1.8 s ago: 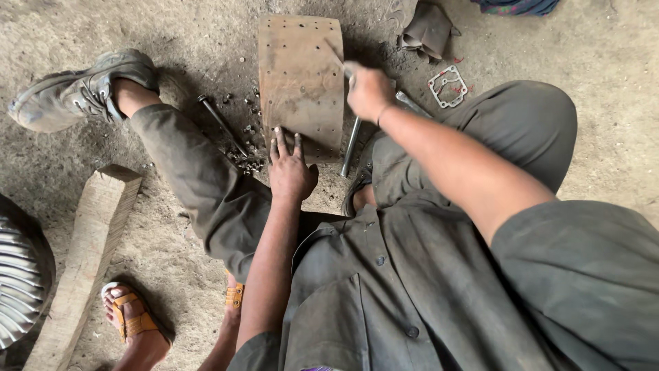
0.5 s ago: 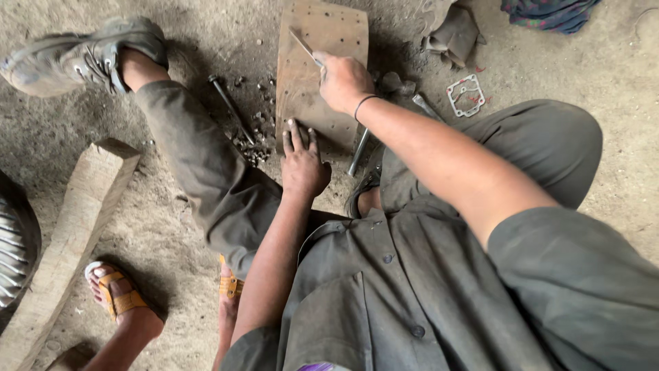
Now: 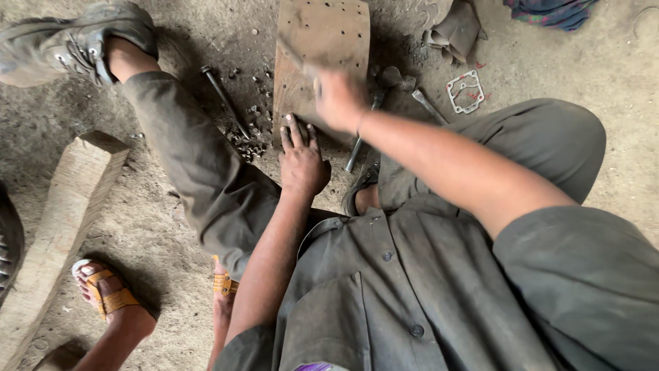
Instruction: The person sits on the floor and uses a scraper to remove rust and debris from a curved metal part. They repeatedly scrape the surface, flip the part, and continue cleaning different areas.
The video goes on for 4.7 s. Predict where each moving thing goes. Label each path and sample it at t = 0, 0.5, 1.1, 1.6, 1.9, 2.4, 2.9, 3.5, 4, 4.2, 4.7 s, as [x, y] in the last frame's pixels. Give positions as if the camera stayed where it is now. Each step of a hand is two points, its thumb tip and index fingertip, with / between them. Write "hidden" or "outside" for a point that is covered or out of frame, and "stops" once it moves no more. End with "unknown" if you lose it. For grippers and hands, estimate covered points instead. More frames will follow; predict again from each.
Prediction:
thin metal scraper with dark handle: [304, 66] [304, 75] [326, 33] [320, 24] [305, 62] [312, 33] [299, 47] [307, 66] [305, 85] [320, 45] [356, 76]
right hand: [325, 75]/[307, 68] [323, 81]/[309, 70] [339, 56]/[326, 42] [331, 37]/[317, 27] [327, 73]/[313, 61] [327, 45]/[315, 37] [314, 64]/[300, 52] [322, 76]/[312, 70] [325, 90]/[308, 73] [330, 74]/[316, 59] [359, 96]/[349, 91]

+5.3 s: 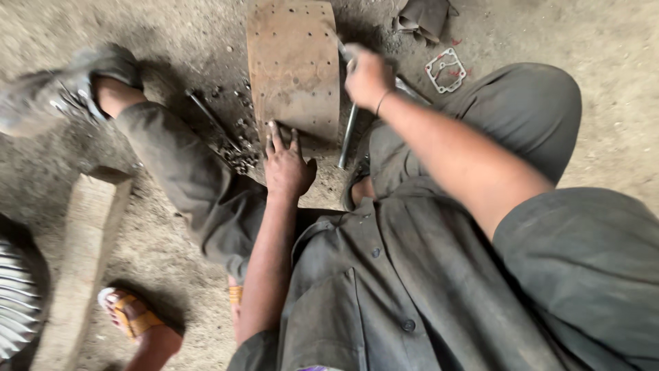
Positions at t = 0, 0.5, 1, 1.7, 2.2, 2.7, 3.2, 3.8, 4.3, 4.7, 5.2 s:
curved rusty metal brake shoe with holes: [295, 74] [289, 69] [270, 86] [275, 87] [259, 93] [248, 97] [246, 99] [247, 100] [247, 89] [247, 89] [245, 94]
thin metal scraper with dark handle: [343, 49] [338, 15] [326, 38] [303, 15] [290, 131] [269, 148] [267, 121] [262, 78] [271, 140] [271, 123] [278, 117]
left hand: [313, 159]/[291, 127] [251, 43]/[252, 50] [272, 140]/[277, 134] [220, 55]/[215, 53] [145, 56]/[189, 62] [125, 62]/[174, 68] [131, 67]/[178, 72] [127, 64]/[176, 69] [117, 59]/[169, 64] [115, 58]/[168, 63] [121, 61]/[171, 69]
right hand: [354, 73]/[344, 59] [336, 34]/[339, 50] [320, 64]/[340, 82] [290, 33]/[305, 43] [297, 140]/[312, 136] [278, 139]/[304, 132] [276, 117]/[302, 113] [270, 101]/[298, 105] [276, 119]/[305, 117] [275, 108]/[301, 106] [282, 118]/[305, 118]

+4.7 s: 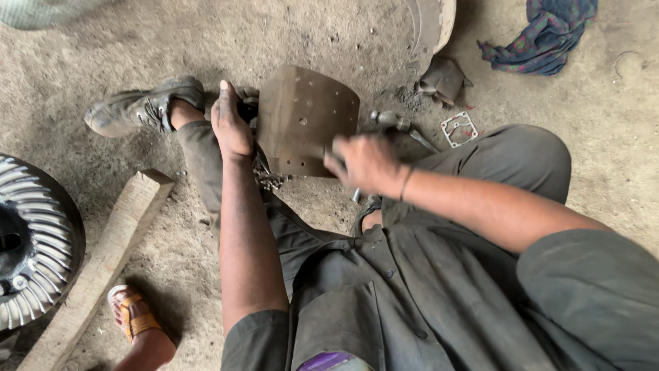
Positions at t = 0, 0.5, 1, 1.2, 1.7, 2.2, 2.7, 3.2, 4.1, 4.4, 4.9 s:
curved rusty metal brake shoe with holes: [307, 122] [304, 126] [300, 128] [301, 124] [297, 127] [297, 127] [298, 137] stops
thin metal scraper with dark handle: [320, 151] [326, 149] [326, 100] [313, 166] [314, 95] [314, 154] [294, 134] [296, 134] [296, 124] [294, 138] [288, 118]
left hand: [219, 84]/[252, 94] [221, 88]/[252, 99] [217, 90]/[249, 102] [215, 91]/[247, 102] [216, 94]/[246, 103] [213, 96]/[248, 103] [219, 105]/[253, 110] [221, 102]/[254, 108] [219, 105]/[252, 111] stops
right hand: [326, 140]/[346, 142] [329, 149]/[347, 153] [334, 126]/[351, 138] [323, 153]/[342, 155] [324, 124]/[345, 138] [319, 147]/[340, 148] [310, 139]/[335, 143] [309, 132]/[332, 139] [315, 118]/[338, 127] [311, 127]/[333, 132] [306, 133]/[328, 138]

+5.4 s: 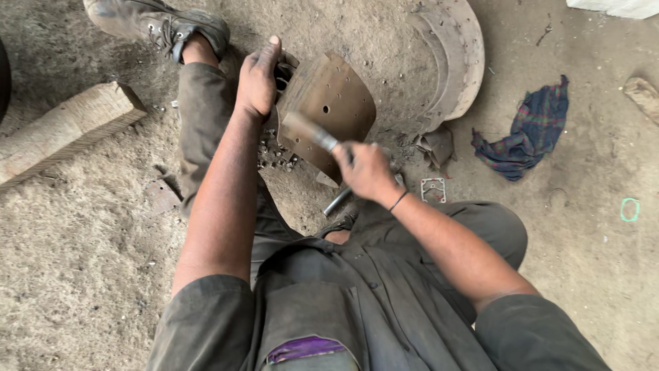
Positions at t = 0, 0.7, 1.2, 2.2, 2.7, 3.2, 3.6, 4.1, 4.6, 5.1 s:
curved rusty metal brake shoe with holes: [324, 114] [327, 112] [324, 106] [312, 111] [306, 99] stops
thin metal scraper with dark handle: [318, 135] [314, 141] [317, 148] [342, 112] [298, 147] [343, 96] [347, 99] [303, 142] [353, 89] [291, 144]
left hand: [273, 37]/[292, 64] [274, 38]/[292, 64] [297, 48]/[293, 67] [280, 44]/[275, 51] [268, 27]/[267, 33] [267, 15]/[261, 36] [272, 16]/[263, 35] [275, 14]/[266, 35] [278, 23]/[275, 33] [267, 4]/[268, 37]
right hand: [333, 146]/[338, 154] [331, 145]/[341, 160] [332, 153]/[342, 154] [338, 138]/[341, 158] [319, 146]/[329, 165] [339, 123]/[339, 149] [342, 123]/[342, 143] [326, 139]/[333, 157] [344, 118]/[346, 143] [319, 133]/[334, 152]

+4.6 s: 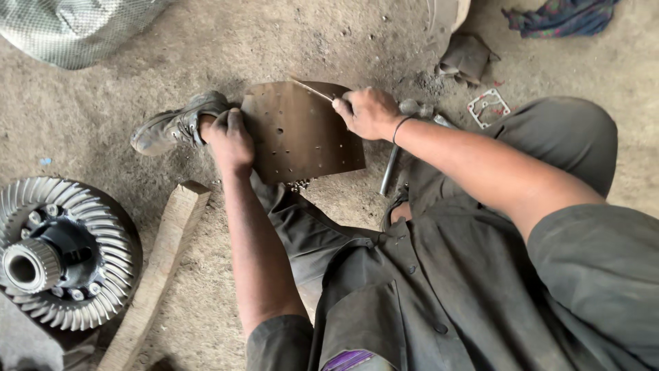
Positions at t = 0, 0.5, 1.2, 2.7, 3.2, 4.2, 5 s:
curved rusty metal brake shoe with holes: [301, 131] [298, 131] [296, 131] [293, 135] [294, 135] [291, 141] [305, 150]
thin metal scraper with dark handle: [321, 95] [313, 174] [306, 174] [317, 119] [316, 137] [321, 100] [350, 181]
left hand: [234, 111]/[242, 114] [218, 108]/[243, 119] [215, 105]/[243, 122] [233, 106]/[240, 117] [234, 106]/[241, 117] [226, 117]/[232, 124] [245, 175]/[257, 174]
right hand: [333, 123]/[354, 137] [324, 150]/[352, 150] [314, 156]/[341, 156] [325, 139]/[349, 146] [320, 154]/[344, 154] [329, 113]/[351, 131] [365, 182]/[383, 188]

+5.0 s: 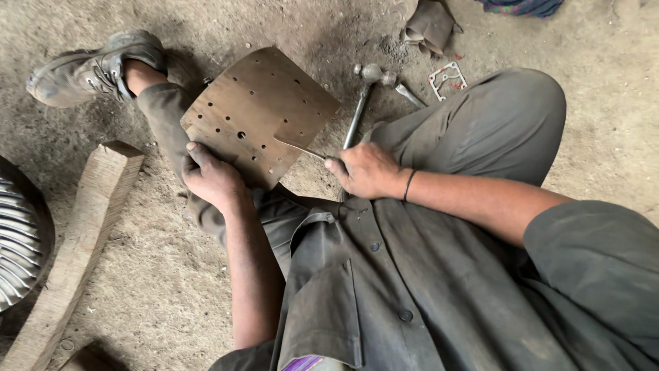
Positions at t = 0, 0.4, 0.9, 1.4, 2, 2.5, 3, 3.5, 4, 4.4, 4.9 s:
thin metal scraper with dark handle: [311, 154] [317, 127] [317, 144] [332, 129] [339, 132] [337, 122] [312, 149] [331, 119] [330, 127] [336, 107] [315, 147]
left hand: [187, 143]/[203, 143] [190, 149]/[201, 146] [193, 146]/[204, 142] [194, 146]/[202, 141] [199, 143]/[211, 141] [202, 144]/[211, 140] [201, 146]/[212, 144] [201, 150]/[211, 147] [200, 151]/[207, 148] [194, 155]/[197, 150] [195, 156]/[200, 153]
right hand: [327, 155]/[346, 163] [323, 145]/[351, 166] [337, 144]/[366, 164] [342, 148]/[359, 167] [342, 145]/[369, 165] [342, 140]/[353, 161] [331, 148]/[358, 166] [334, 137]/[356, 163] [334, 138]/[360, 162] [342, 127]/[362, 156] [332, 146]/[351, 151]

